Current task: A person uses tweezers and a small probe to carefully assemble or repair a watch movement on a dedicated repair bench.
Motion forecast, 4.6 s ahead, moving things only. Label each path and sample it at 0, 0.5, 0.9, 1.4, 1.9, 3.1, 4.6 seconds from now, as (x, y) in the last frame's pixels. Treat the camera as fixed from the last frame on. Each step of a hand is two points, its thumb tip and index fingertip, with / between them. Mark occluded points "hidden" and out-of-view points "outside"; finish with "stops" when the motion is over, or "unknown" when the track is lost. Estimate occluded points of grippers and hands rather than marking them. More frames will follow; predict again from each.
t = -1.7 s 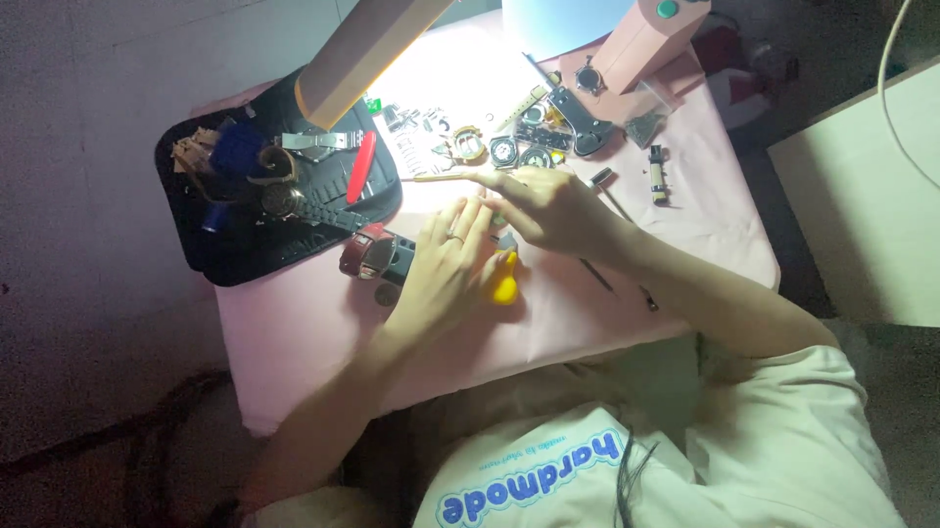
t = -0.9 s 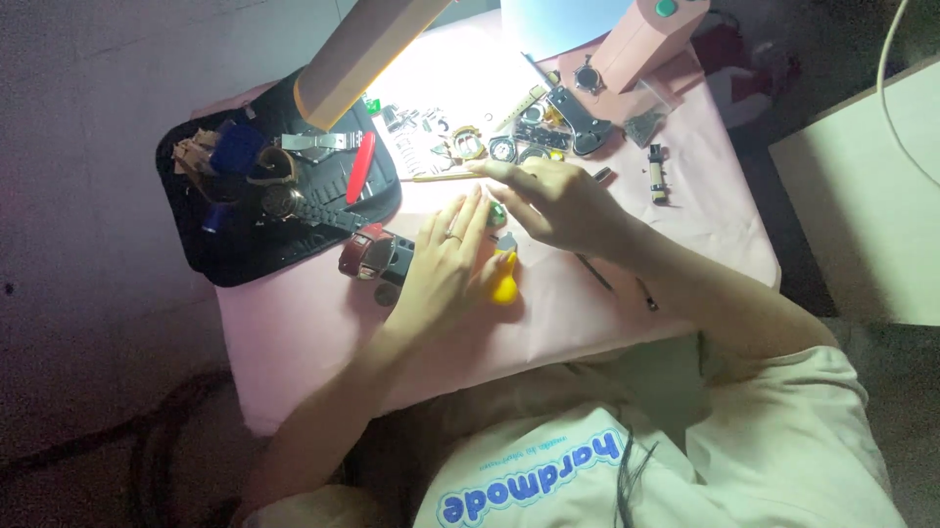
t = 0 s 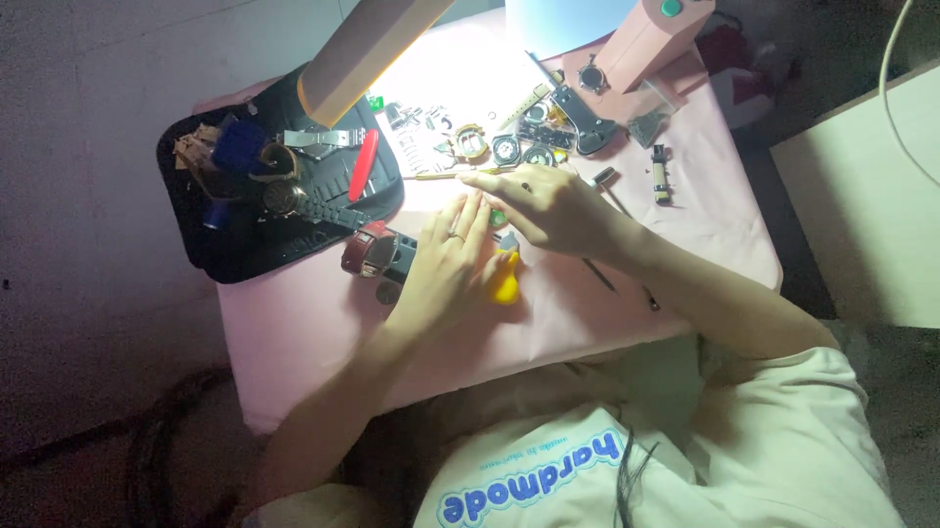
right hand: (499, 202)/(468, 180) (501, 211)/(465, 200) (501, 205)/(474, 190) (509, 210)/(468, 189) (503, 203)/(463, 180) (515, 201)/(479, 175) (517, 206)/(479, 188)

